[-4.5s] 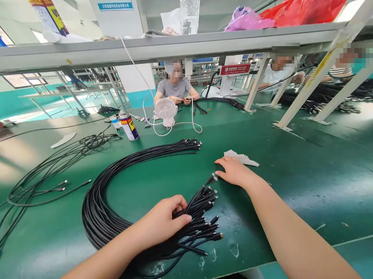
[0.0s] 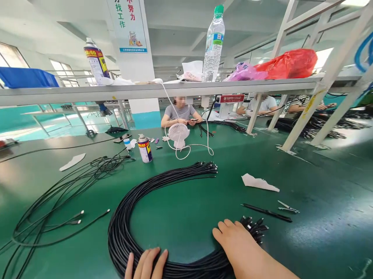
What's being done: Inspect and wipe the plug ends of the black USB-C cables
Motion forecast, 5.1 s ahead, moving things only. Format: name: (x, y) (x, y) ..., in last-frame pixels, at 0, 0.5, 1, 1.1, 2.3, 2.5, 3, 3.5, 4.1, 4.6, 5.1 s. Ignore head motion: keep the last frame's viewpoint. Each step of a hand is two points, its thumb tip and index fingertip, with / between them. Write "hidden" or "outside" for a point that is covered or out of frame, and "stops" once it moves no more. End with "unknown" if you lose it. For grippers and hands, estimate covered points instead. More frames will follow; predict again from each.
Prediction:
large bundle of black USB-C cables: (119, 229) (119, 224) (120, 237) (124, 238) (127, 231) (128, 232) (131, 233) (129, 236) (122, 236) (118, 237) (121, 235)
small bunch of black USB-C cables: hidden hidden hidden hidden hidden hidden hidden (225, 215) (231, 235) (221, 224) (225, 235)
right hand: (244, 268)/(219, 243) (233, 255)/(219, 241) (221, 223)/(213, 221) (214, 212)/(210, 212) (256, 251)/(245, 255) (248, 241)/(239, 243) (225, 208)/(224, 203) (215, 209)/(212, 209) (217, 225)/(209, 245) (203, 232)/(209, 243) (218, 263)/(216, 252)

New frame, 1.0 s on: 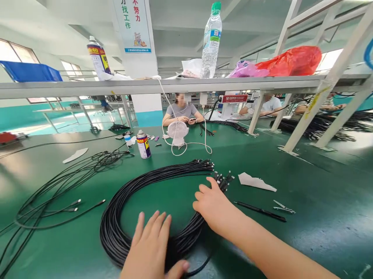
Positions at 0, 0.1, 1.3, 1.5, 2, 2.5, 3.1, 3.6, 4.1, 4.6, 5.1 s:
large bundle of black USB-C cables: (111, 225) (114, 225) (117, 219) (117, 220) (119, 221) (117, 223) (112, 224) (110, 226) (112, 224) (118, 218) (118, 218)
small bunch of black USB-C cables: hidden hidden hidden hidden hidden (212, 208) (215, 227) (208, 217) (210, 228) (201, 219) (203, 213)
left hand: (190, 257)/(182, 223) (208, 233)/(199, 220) (212, 220)/(201, 228) (212, 222)/(201, 228) (210, 219)/(199, 224) (204, 213)/(201, 222) (195, 209)/(191, 216) (185, 206)/(185, 210) (195, 220)/(194, 220) (208, 220)/(208, 237) (207, 224)/(210, 250)
right hand: (211, 218)/(203, 216) (205, 207)/(200, 207) (244, 248)/(233, 252) (237, 238)/(228, 240) (212, 201)/(213, 198) (200, 201)/(201, 203) (201, 216)/(193, 236) (188, 224)/(195, 235) (199, 253)/(201, 244) (196, 209)/(198, 214) (195, 209)/(200, 220)

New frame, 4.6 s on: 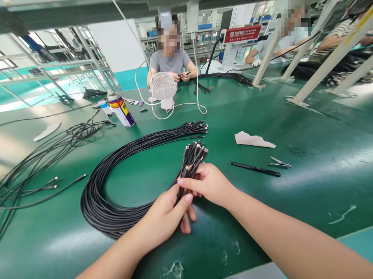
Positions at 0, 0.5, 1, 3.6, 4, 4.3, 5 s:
small bunch of black USB-C cables: (184, 188) (187, 182) (190, 180) (193, 179) (189, 176) stops
left hand: (191, 189)/(192, 202) (190, 193)/(194, 215) (188, 188)/(203, 211) (201, 188)/(200, 206) (195, 184)/(196, 207) (193, 182)/(198, 192) (193, 184)/(198, 192)
right hand: (176, 180)/(181, 183) (174, 180)/(182, 190) (179, 179)/(176, 180) (179, 175)/(183, 179) (178, 176)/(180, 179) (182, 169)/(186, 174) (183, 172)/(186, 175)

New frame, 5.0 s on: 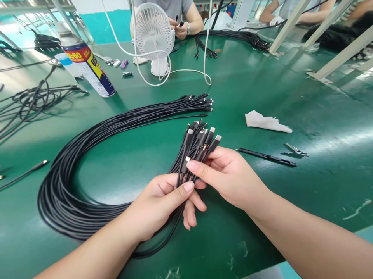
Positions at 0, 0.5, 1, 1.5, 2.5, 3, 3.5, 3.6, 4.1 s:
small bunch of black USB-C cables: (192, 169) (192, 170) (196, 173) (196, 175) (194, 179) (195, 179) (196, 174) stops
left hand: (199, 184)/(204, 191) (195, 178)/(196, 188) (199, 185)/(202, 192) (206, 191)/(201, 200) (213, 202)/(202, 198) (207, 194)/(202, 201) (207, 193)/(200, 202) (208, 193)/(199, 201) (207, 194)/(202, 198)
right hand: (184, 165)/(188, 169) (184, 166)/(189, 172) (188, 170)/(193, 179) (186, 172)/(196, 182) (180, 183)/(185, 187) (177, 181)/(186, 189) (185, 163)/(194, 176) (188, 160)/(195, 170) (188, 160)/(196, 170)

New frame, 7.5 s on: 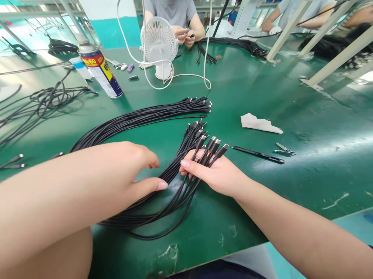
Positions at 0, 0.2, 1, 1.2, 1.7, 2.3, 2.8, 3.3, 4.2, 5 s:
small bunch of black USB-C cables: (195, 172) (195, 172) (199, 166) stops
single black USB-C cable: hidden hidden (165, 163) (172, 170) (176, 172) (177, 173) (170, 167) (168, 167) (171, 169) (174, 173)
right hand: (179, 161)/(182, 173) (179, 163)/(182, 174) (178, 171)/(175, 164) (176, 171)/(179, 162) (174, 177)/(183, 172) (176, 178)/(183, 173) (175, 170)/(182, 172) (172, 173)/(177, 171) (174, 172)/(172, 171) (178, 164)/(173, 156)

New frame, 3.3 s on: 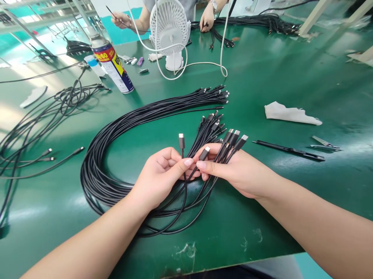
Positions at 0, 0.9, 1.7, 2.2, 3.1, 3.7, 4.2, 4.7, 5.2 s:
single black USB-C cable: (184, 163) (187, 164) (190, 169) (191, 170) (188, 169) (193, 174) stops
left hand: (198, 158)/(182, 168) (200, 163)/(185, 170) (202, 169)/(197, 168) (205, 171)/(191, 171) (201, 168)/(188, 170) (209, 178)/(197, 176) (213, 177)/(198, 179) (210, 180)/(192, 180) (212, 176)/(200, 183)
right hand: (190, 170)/(194, 167) (191, 168)/(188, 166) (194, 159)/(188, 150) (188, 162)/(196, 164) (192, 160)/(193, 162) (188, 167)/(203, 168) (189, 170)/(207, 169) stops

